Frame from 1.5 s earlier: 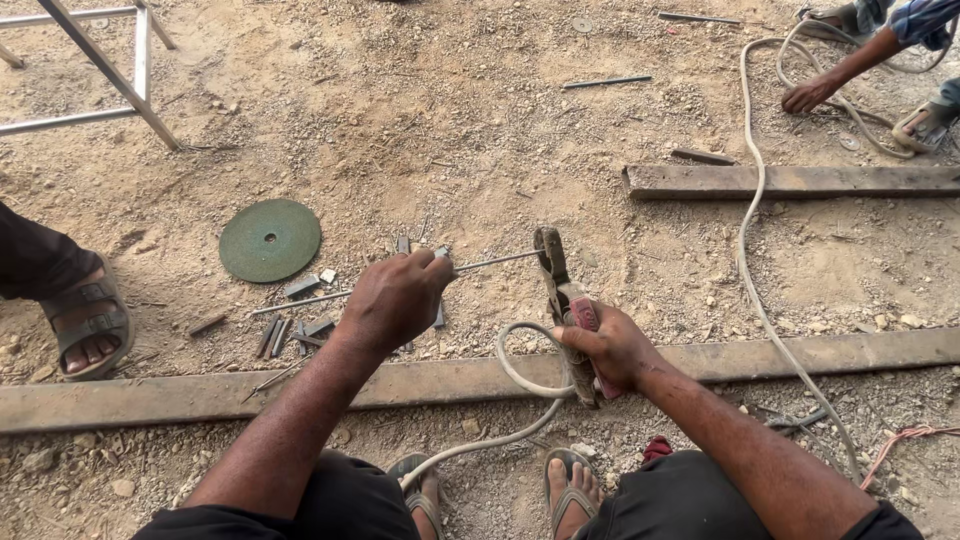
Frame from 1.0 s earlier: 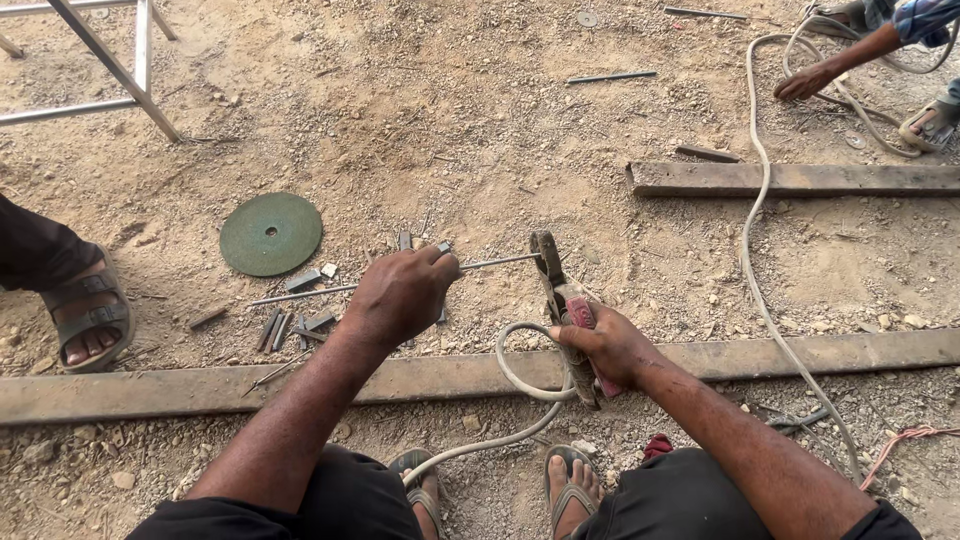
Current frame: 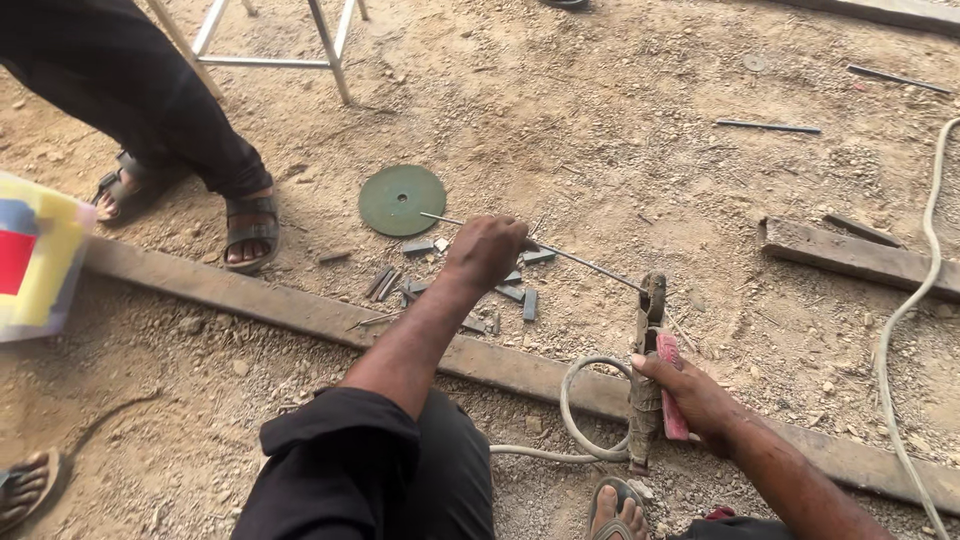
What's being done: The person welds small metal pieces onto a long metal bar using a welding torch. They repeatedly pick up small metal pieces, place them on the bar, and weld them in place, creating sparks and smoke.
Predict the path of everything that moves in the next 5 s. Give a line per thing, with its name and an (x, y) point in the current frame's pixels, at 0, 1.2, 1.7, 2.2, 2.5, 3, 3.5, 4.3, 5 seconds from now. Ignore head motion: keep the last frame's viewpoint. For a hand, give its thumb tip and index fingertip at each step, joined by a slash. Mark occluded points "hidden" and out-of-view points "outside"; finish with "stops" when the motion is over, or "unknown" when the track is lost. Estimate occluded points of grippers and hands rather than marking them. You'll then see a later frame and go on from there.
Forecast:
electrode holder with red lever: (653, 372) (588, 365) (562, 372) (562, 376) (565, 369) (565, 362) (565, 371) (594, 372) (780, 379)
thin welding rod: (534, 245) hidden (474, 337) (475, 343) (480, 336) (487, 328) (483, 338) (504, 324) (718, 233)
left hand: (531, 242)/(524, 245) (586, 245)/(563, 199) (502, 216)/(472, 176) (514, 223)/(486, 182) (517, 227)/(489, 185) (518, 228)/(490, 188) (521, 230)/(494, 190) (524, 234)/(499, 193) (489, 231)/(478, 216)
right hand: (640, 358)/(634, 379) (577, 416)/(598, 364) (577, 432)/(579, 354) (577, 436)/(579, 352) (574, 430)/(580, 353) (572, 424)/(577, 339) (572, 430)/(576, 344) (582, 410)/(606, 363) (768, 362)/(770, 360)

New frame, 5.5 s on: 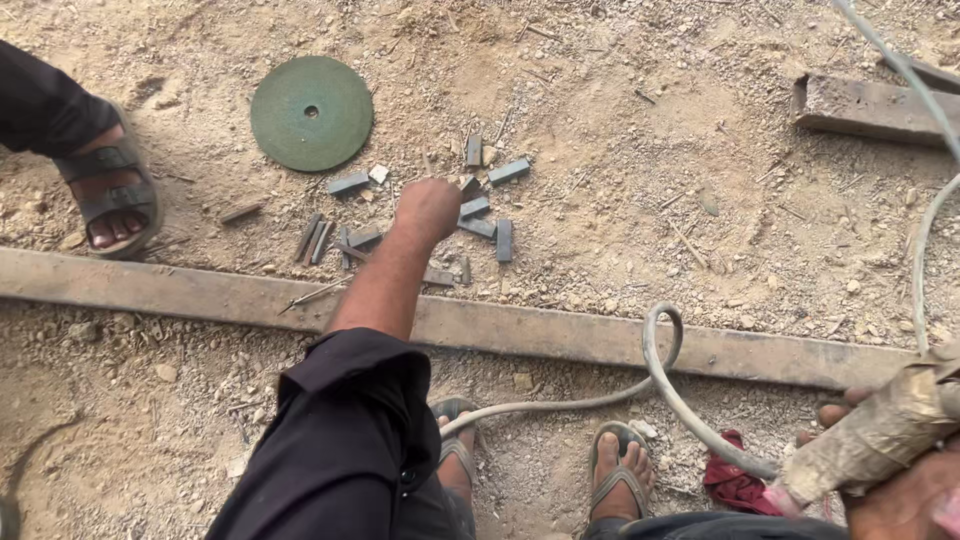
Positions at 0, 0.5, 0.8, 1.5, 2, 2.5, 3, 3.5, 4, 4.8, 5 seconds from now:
electrode holder with red lever: (893, 420) (912, 429) (910, 437) outside outside (865, 484) (802, 464) (776, 458) (775, 454) (807, 469) (799, 466)
thin welding rod: (897, 63) (847, 140) (838, 127) (898, 185) (881, 233) (767, 322) (680, 328) (657, 329) (652, 327) (694, 323) (684, 327)
small rectangular metal block: (474, 207) (474, 218) (474, 224) (515, 327) (523, 294) (529, 302) (530, 306) (530, 310) (521, 305) (531, 304) (531, 304)
left hand: (445, 210)/(446, 210) (470, 223)/(470, 220) (464, 236)/(458, 227) (487, 308)/(502, 294) (503, 266)/(506, 268) (513, 304)/(515, 295) (518, 316)/(513, 299) (519, 316)/(514, 294) (510, 312)/(505, 296) (519, 281)/(516, 303) (500, 284)/(501, 275)
right hand: (944, 419)/(870, 402) (920, 416)/(831, 414) outside/(836, 420) outside/(924, 486) outside (841, 523)/(861, 473) (790, 504)/(810, 441) (768, 497)/(791, 432) (767, 493)/(795, 431) (799, 508)/(818, 450) (789, 506)/(799, 448)

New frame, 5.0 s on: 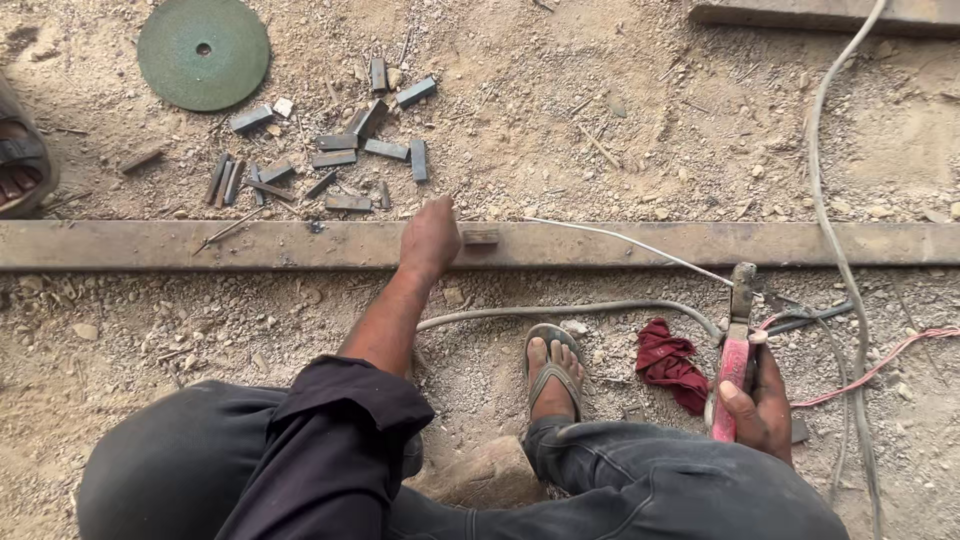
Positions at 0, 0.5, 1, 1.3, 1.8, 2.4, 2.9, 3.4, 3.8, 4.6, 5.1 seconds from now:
electrode holder with red lever: (735, 353) (721, 351) (716, 353) (728, 350) (732, 340) (733, 331) (713, 336) (713, 312) (705, 344) (716, 342) (834, 336)
thin welding rod: (627, 239) (607, 245) (605, 248) (617, 242) (617, 231) (617, 221) (598, 236) (600, 220) (596, 241) (612, 244) (662, 181)
small rectangular metal block: (480, 237) (481, 234) (484, 233) (480, 231) (481, 229) (483, 227) (487, 228) (491, 225) (494, 224) (508, 226) (518, 226)
left hand: (447, 221)/(448, 212) (465, 237)/(465, 230) (466, 240)/(467, 235) (468, 231)/(464, 219) (468, 228)/(443, 186) (464, 232)/(441, 185) (463, 231)/(442, 180) (469, 228)/(439, 181) (462, 228)/(439, 182) (472, 220)/(434, 183) (393, 150)/(373, 135)
right hand: (726, 388)/(736, 337) (716, 386)/(729, 336) (711, 386)/(726, 337) (720, 387)/(736, 333) (721, 380)/(748, 314) (715, 374)/(751, 302) (701, 379)/(730, 308) (708, 349)/(727, 281) (706, 369)/(712, 326) (721, 366)/(720, 322) (859, 334)/(833, 312)

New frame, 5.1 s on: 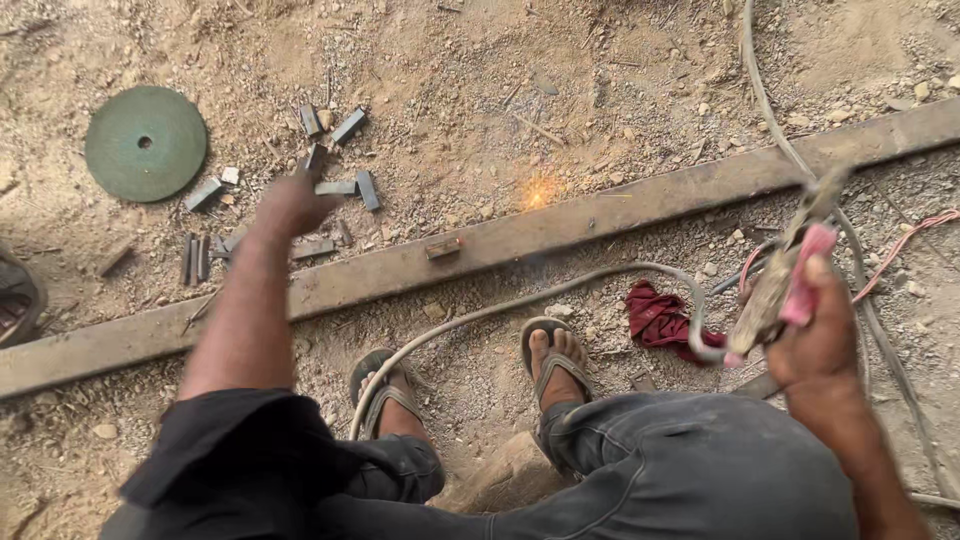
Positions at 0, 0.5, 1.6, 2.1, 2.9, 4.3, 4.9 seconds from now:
electrode holder with red lever: (789, 270) (759, 185) (777, 264) (748, 211) (710, 133) (645, 94) (640, 99)
thin welding rod: (579, 166) (607, 54) outside (604, 32) (576, 41) outside outside
short thin metal pins: (218, 265) (218, 265) (218, 265) hidden hidden (426, 239) (436, 245)
left hand: (334, 204)/(314, 194) (313, 216)/(312, 211) (243, 265)/(248, 262) (274, 302)/(269, 298) (296, 282)/(292, 284) (436, 252)/(436, 234) (441, 254)/(440, 233)
right hand: (809, 262)/(784, 245) (765, 211)/(760, 161) (754, 204)/(737, 216) (736, 167)/(717, 193) (702, 132)/(704, 108) (653, 111)/(638, 82) (644, 117)/(629, 90)

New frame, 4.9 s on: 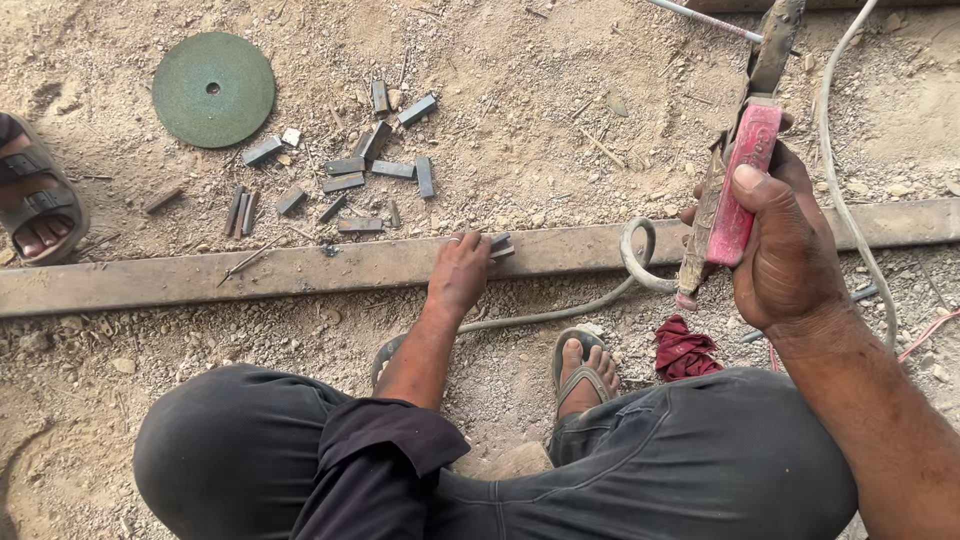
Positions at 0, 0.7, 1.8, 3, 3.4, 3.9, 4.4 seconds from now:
electrode holder with red lever: (742, 158) (723, 161) (726, 152) (725, 154) (721, 154) stops
thin welding rod: (663, 4) outside (593, 0) (590, 5) (572, 2) stops
left hand: (483, 259)/(486, 239) (493, 271)/(500, 258) (486, 276)/(498, 262) (482, 272)/(491, 262) (484, 272)/(492, 265) (476, 246)/(482, 244) (475, 247)/(480, 229)
right hand: (746, 175)/(730, 146) (729, 176)/(711, 152) (733, 167)/(714, 142) (726, 171)/(711, 145) (723, 170)/(709, 138) stops

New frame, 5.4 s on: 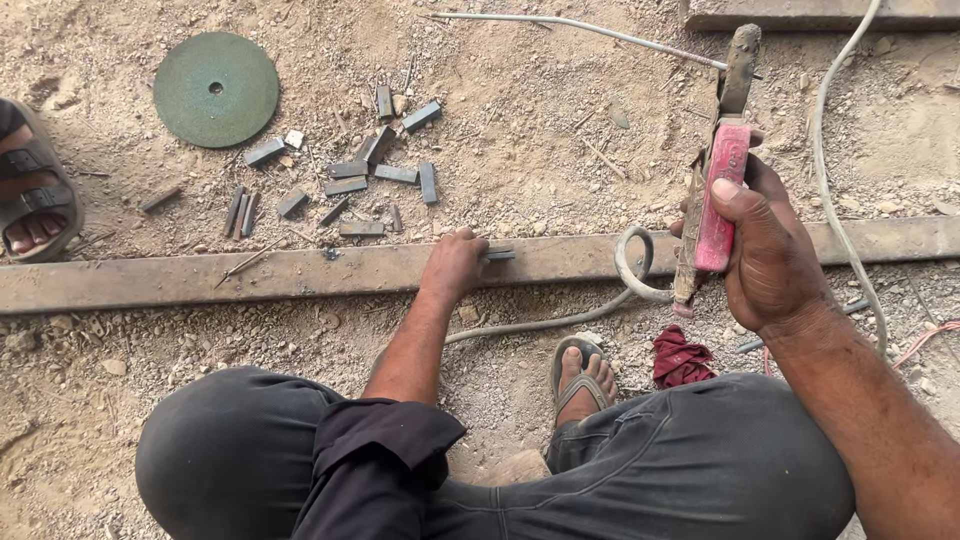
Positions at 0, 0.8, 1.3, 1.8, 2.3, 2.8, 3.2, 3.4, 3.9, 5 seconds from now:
electrode holder with red lever: (718, 172) (715, 173) (720, 165) (748, 199) (762, 264) (678, 265) (653, 273) stops
thin welding rod: (582, 24) (579, 24) (600, 25) (638, 42) (648, 140) (581, 191) (551, 202) (550, 203) (559, 205) (560, 201)
short thin metal pins: (498, 251) (498, 251) (507, 224) stops
short thin metal pin: (396, 219) (396, 219) (396, 219) (407, 217) (418, 216) (428, 214) (419, 234) stops
left hand: (485, 262)/(485, 252) (490, 265)/(485, 250) (481, 228)/(466, 221) (452, 190)/(429, 193) (445, 145)/(442, 147) (419, 211)/(397, 202) (407, 230)/(399, 216) (408, 229)/(400, 217) (414, 230)/(400, 220) (420, 237)/(406, 220)
right hand: (723, 188)/(710, 160) (720, 189)/(709, 158) (721, 181)/(713, 158) (742, 220)/(745, 184) (728, 320)/(791, 243) (654, 324)/(719, 237) (635, 333)/(695, 240) (634, 333)/(693, 241) (636, 331)/(696, 242) (641, 329)/(698, 240)

